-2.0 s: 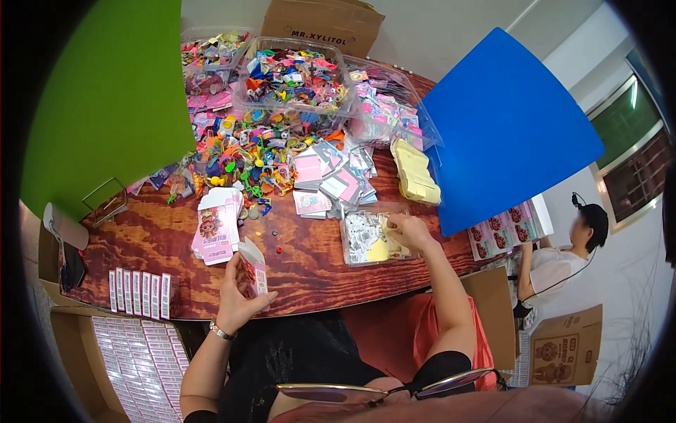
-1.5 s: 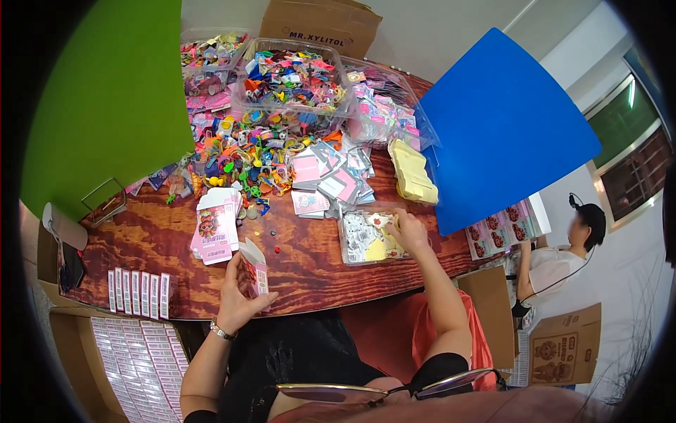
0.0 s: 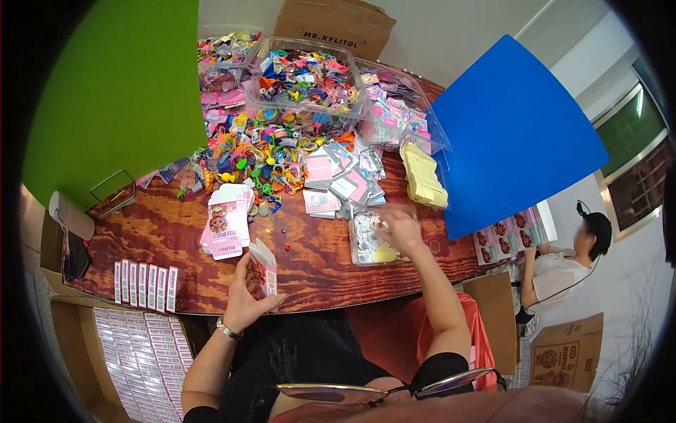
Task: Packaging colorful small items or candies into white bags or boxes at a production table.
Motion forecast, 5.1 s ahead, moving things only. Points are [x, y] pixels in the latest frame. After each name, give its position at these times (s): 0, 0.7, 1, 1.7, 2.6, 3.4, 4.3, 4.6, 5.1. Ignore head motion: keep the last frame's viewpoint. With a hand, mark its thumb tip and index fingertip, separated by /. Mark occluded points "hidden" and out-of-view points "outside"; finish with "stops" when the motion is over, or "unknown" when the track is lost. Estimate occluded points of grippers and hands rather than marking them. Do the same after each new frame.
left hand: [283, 298]/[252, 251] [286, 300]/[259, 253] [287, 301]/[260, 254] [289, 303]/[264, 254] stops
right hand: [382, 225]/[383, 217] [404, 226]/[414, 225] [402, 236]/[406, 231] [396, 241]/[404, 236] [404, 235]/[409, 223] [410, 228]/[405, 219] [392, 225]/[394, 222] [400, 221]/[396, 213] [393, 221]/[391, 218]

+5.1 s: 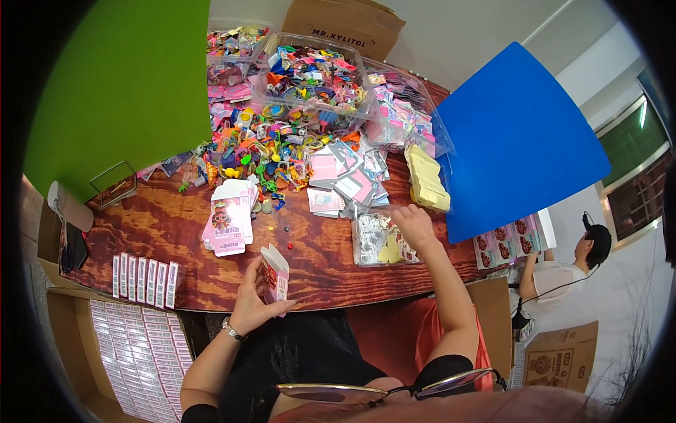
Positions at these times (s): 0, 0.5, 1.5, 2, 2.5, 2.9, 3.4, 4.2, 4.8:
right hand: [395, 222]/[394, 219] [406, 216]/[416, 218] [410, 218]/[411, 214] [396, 253]/[396, 236] [395, 251]/[397, 233] [398, 243]/[396, 230] [405, 226]/[405, 221] [390, 252]/[395, 247] [401, 253]/[389, 250]

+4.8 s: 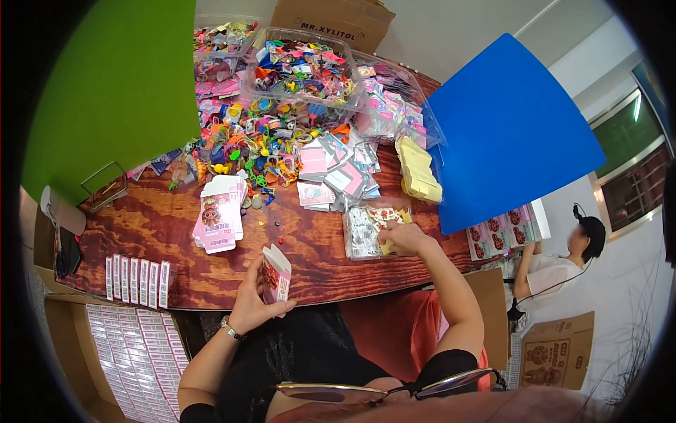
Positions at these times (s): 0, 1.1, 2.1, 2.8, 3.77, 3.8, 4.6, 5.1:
pink printed carton: [276, 276] [288, 264] [277, 256] [268, 258] [273, 277] [272, 276] [266, 261] [263, 253]
pink and silver flat packet: [315, 192] [315, 192] [315, 192] [315, 192] [315, 192] [315, 192] [312, 191] [286, 224]
left hand: [291, 306]/[267, 255] [299, 287]/[272, 248] [280, 271]/[268, 246] [265, 275]/[250, 240] [297, 291]/[265, 237] [296, 290]/[266, 238] [286, 278]/[256, 250] [283, 273]/[255, 250]
right hand: [393, 246]/[382, 242] [350, 246]/[349, 226] [294, 252]/[289, 248] [282, 264]/[276, 255] [283, 263]/[269, 254] [283, 263]/[271, 254] [313, 206]/[304, 196] [316, 219]/[314, 205]

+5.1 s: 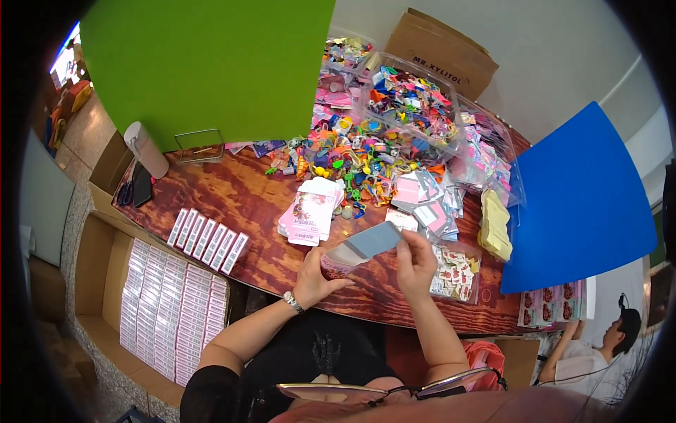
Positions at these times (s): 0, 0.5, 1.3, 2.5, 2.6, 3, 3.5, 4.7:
pink printed carton: [338, 259] [334, 263] [336, 270] [350, 274] stops
pink and silver flat packet: [373, 240] [344, 259] hidden hidden hidden hidden hidden hidden
left hand: [350, 283]/[331, 255] [342, 280]/[326, 246] [340, 290]/[326, 254] [350, 294]/[341, 254] [350, 296]/[342, 255] stops
right hand: [400, 244]/[402, 231] [361, 270]/[356, 261] [358, 215]/[362, 201] [438, 275]/[441, 265] [433, 277]/[437, 264] [433, 271]/[436, 266] [443, 261]/[444, 256] [433, 266]/[435, 260]

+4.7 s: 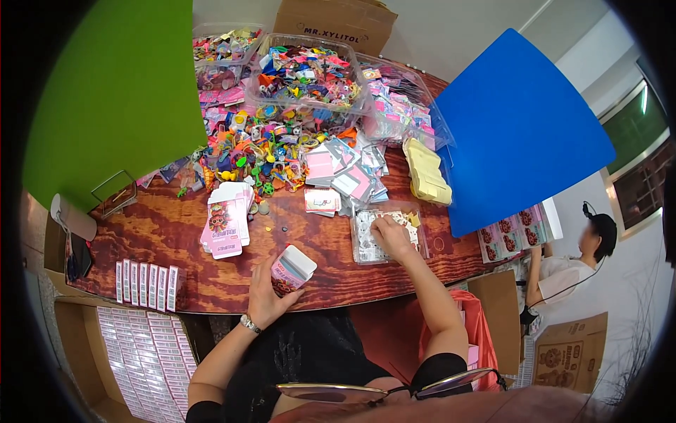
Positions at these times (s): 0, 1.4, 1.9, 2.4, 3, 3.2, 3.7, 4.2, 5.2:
pink printed carton: [292, 271] [291, 273] [291, 272] [292, 271] [284, 263] [282, 263] [276, 257] [276, 261] [265, 266]
left hand: [299, 293]/[275, 254] [300, 293]/[276, 256] [299, 294]/[274, 256] [300, 292]/[276, 256] [297, 278]/[273, 247] [292, 278]/[269, 248] [295, 276]/[257, 241] [292, 279]/[267, 254] [282, 280]/[248, 241]
right hand: [374, 231]/[374, 225] [394, 222]/[394, 220] [389, 231]/[393, 227] [385, 230]/[392, 227] [292, 255]/[298, 248] [291, 252]/[299, 246] [295, 262]/[293, 249] [297, 253]/[291, 244] [278, 263]/[266, 254]

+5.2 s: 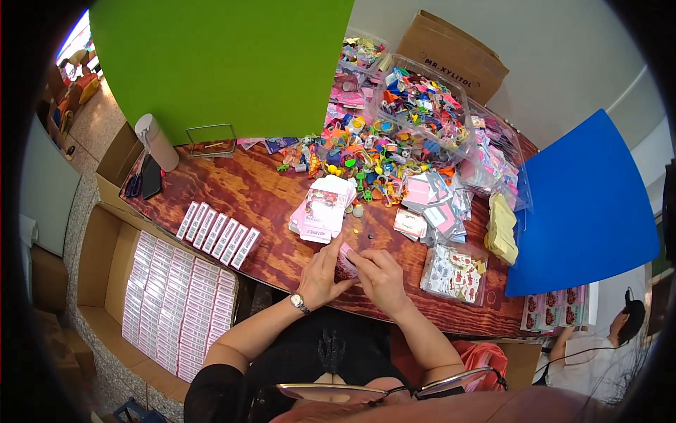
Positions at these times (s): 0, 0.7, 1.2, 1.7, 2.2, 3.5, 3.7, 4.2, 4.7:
pink printed carton: [346, 261] [341, 262] [339, 259] [316, 265] [275, 250] [252, 254] stops
pink printed carton: [321, 210] [321, 210] [321, 210] [321, 210] [321, 210] [316, 209] [310, 215] [333, 239] [332, 240]
left hand: [352, 279]/[339, 234] [345, 279]/[329, 232] [340, 279]/[329, 238] [324, 279]/[305, 238] [274, 264]/[276, 240] [330, 231]/[293, 197] [333, 234]/[293, 198] [333, 253]/[321, 222] [331, 258]/[327, 230]
right hand: [360, 264]/[354, 251] [358, 271]/[357, 250] [342, 267]/[342, 244] [325, 266]/[319, 245] [319, 257]/[314, 239] [343, 236]/[345, 235] [331, 250]/[335, 246] [331, 254]/[332, 236] [340, 247]/[338, 235]

